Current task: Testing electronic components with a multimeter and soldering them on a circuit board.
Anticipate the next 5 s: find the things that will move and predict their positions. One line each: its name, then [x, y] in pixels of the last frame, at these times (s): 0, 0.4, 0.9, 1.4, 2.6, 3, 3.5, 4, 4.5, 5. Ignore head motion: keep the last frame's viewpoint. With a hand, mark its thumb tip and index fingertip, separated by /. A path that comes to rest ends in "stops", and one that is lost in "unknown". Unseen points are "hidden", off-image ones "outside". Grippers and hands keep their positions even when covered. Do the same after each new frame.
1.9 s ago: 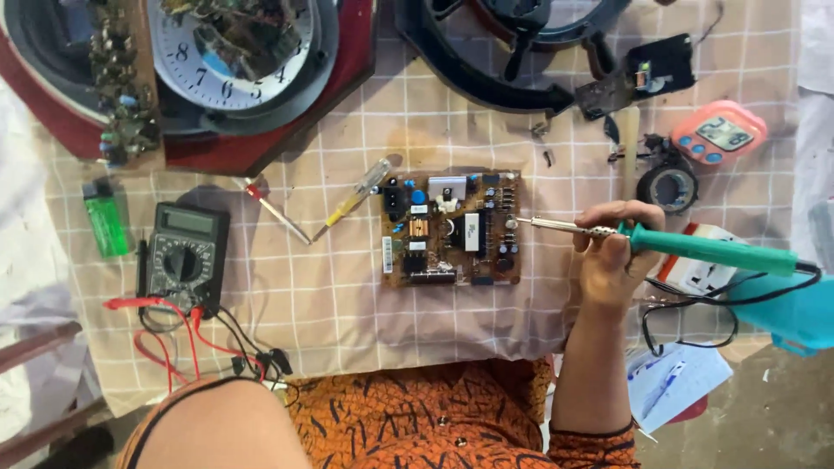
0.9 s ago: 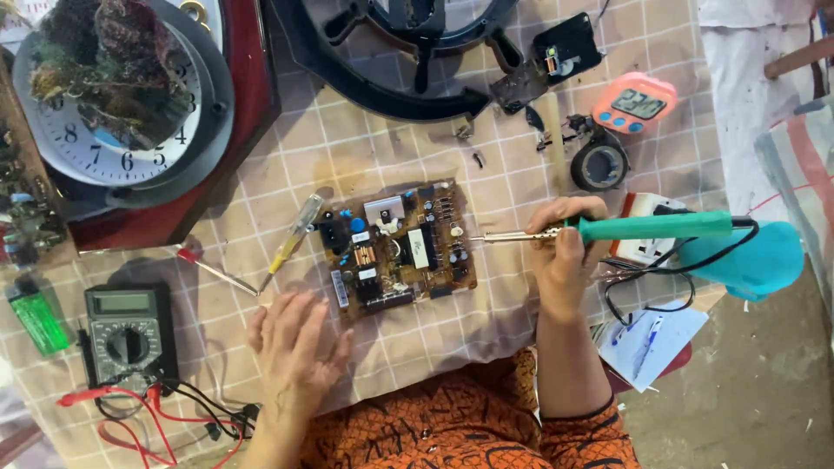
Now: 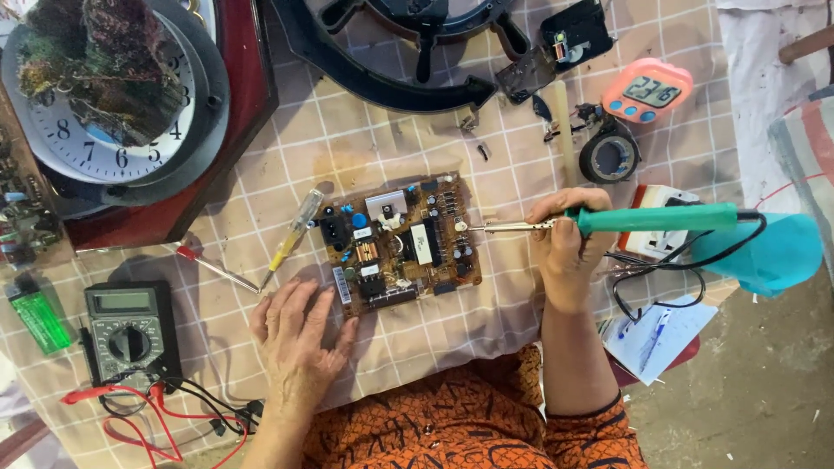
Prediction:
green-handled soldering iron: [607, 220] [607, 218] [607, 218] [576, 223] [566, 221] [566, 220] [566, 230] [564, 242] [506, 333] [497, 342]
right hand: [563, 215]/[561, 209] [565, 216]/[564, 207] [564, 216]/[561, 208] [537, 230]/[535, 214] [532, 232]/[529, 213] [530, 230]/[526, 215] [523, 235]/[526, 223] [516, 243]/[518, 229] [468, 325]/[476, 309] [460, 329]/[471, 319]

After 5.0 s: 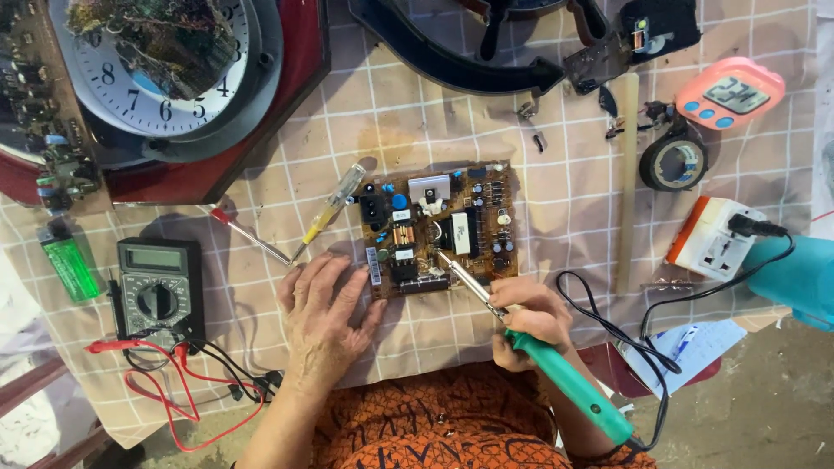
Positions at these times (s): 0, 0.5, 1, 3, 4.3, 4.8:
green-handled soldering iron: [536, 349] [528, 355] [538, 348] [560, 313] [541, 322] [525, 324]
left hand: [380, 295]/[365, 270] [384, 296]/[367, 270] [382, 296]/[367, 270] outside/[312, 427] [374, 297]/[360, 306] [389, 298]/[360, 272]
right hand: [497, 330]/[510, 322] [483, 338]/[495, 325] [488, 334]/[504, 321] [523, 311]/[529, 295] [502, 324]/[516, 303] [481, 325]/[495, 305]

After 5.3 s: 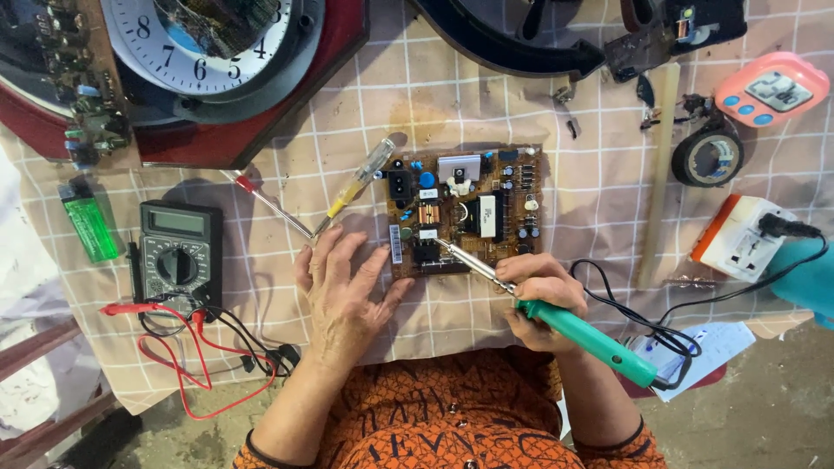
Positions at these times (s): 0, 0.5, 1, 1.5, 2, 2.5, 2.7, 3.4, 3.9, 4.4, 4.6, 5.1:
green-handled soldering iron: [550, 315] [562, 307] [558, 307] [569, 306] [571, 303] [570, 302] [571, 302] [600, 301] [609, 314] [606, 314] stops
right hand: [506, 310]/[519, 296] [516, 309]/[528, 292] [514, 308]/[528, 292] [530, 308]/[541, 291] [532, 303]/[542, 286] [532, 303]/[543, 288] [532, 303]/[541, 287] [552, 301]/[564, 292] [575, 320]/[581, 302] [568, 315]/[574, 296] stops

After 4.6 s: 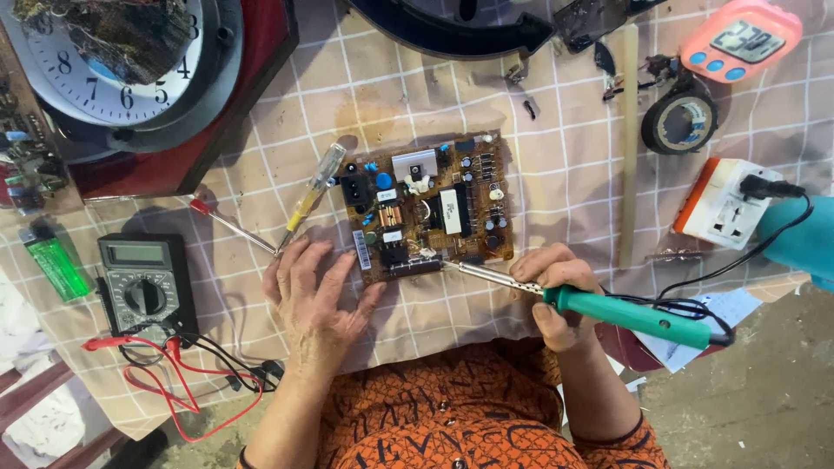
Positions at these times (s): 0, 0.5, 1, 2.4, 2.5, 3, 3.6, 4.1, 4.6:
green-handled soldering iron: [579, 302] [577, 307] [599, 313] [572, 326] [570, 327] [572, 324] [570, 318] [524, 283] [510, 303]
right hand: [537, 306]/[544, 286] [533, 307]/[542, 291] [556, 309]/[568, 297] [525, 316]/[544, 304] [524, 316]/[543, 303] [530, 309]/[546, 298] [541, 326]/[546, 297] [495, 282]/[501, 263] [476, 303]/[484, 283]

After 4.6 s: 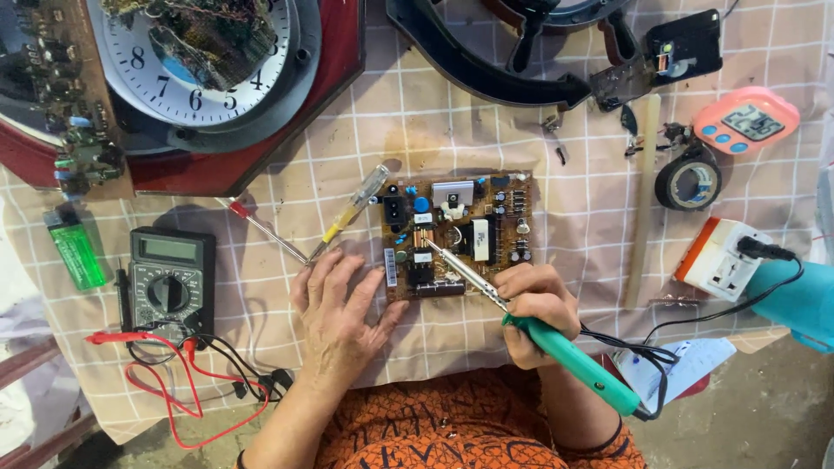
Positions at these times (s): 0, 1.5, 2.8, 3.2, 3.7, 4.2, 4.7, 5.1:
green-handled soldering iron: [538, 332] [535, 341] [534, 339] [541, 333] [583, 307] [564, 301] [503, 323] [489, 332]
right hand: [507, 329]/[513, 310] [500, 321]/[509, 313] [507, 314]/[505, 316] [512, 308]/[516, 308] [569, 304]/[564, 289] [536, 294]/[539, 282] [478, 308]/[478, 306] [466, 318]/[462, 312]

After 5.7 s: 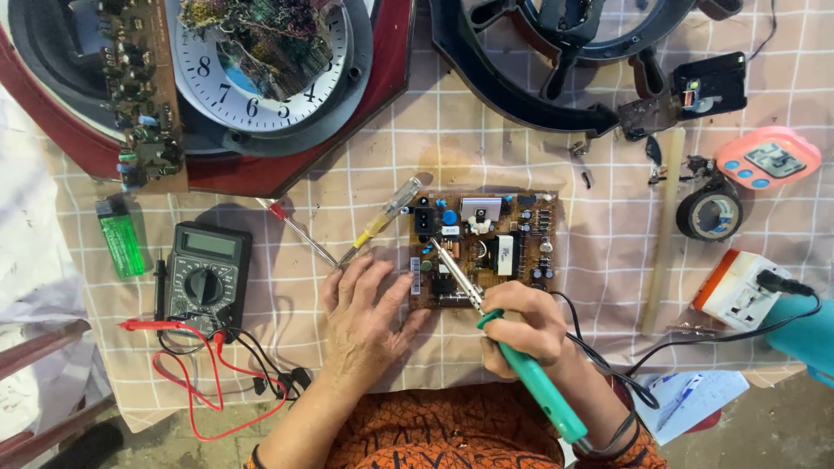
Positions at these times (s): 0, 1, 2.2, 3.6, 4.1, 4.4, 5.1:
green-handled soldering iron: [509, 350] [513, 352] [700, 282] [704, 278] [703, 279] [701, 278] [717, 280]
yellow and clear tester screwdriver: [379, 221] [379, 221] [343, 174] [345, 188] stops
left hand: [426, 305]/[408, 276] [409, 310]/[394, 279] [359, 183]/[341, 159] [363, 190]/[343, 177] [371, 193]/[360, 177] stops
right hand: [488, 332]/[492, 331] [485, 333]/[490, 331] [703, 269]/[686, 265] [699, 261]/[683, 262] [689, 267]/[677, 257] [692, 263]/[679, 256] [706, 264]/[689, 259]

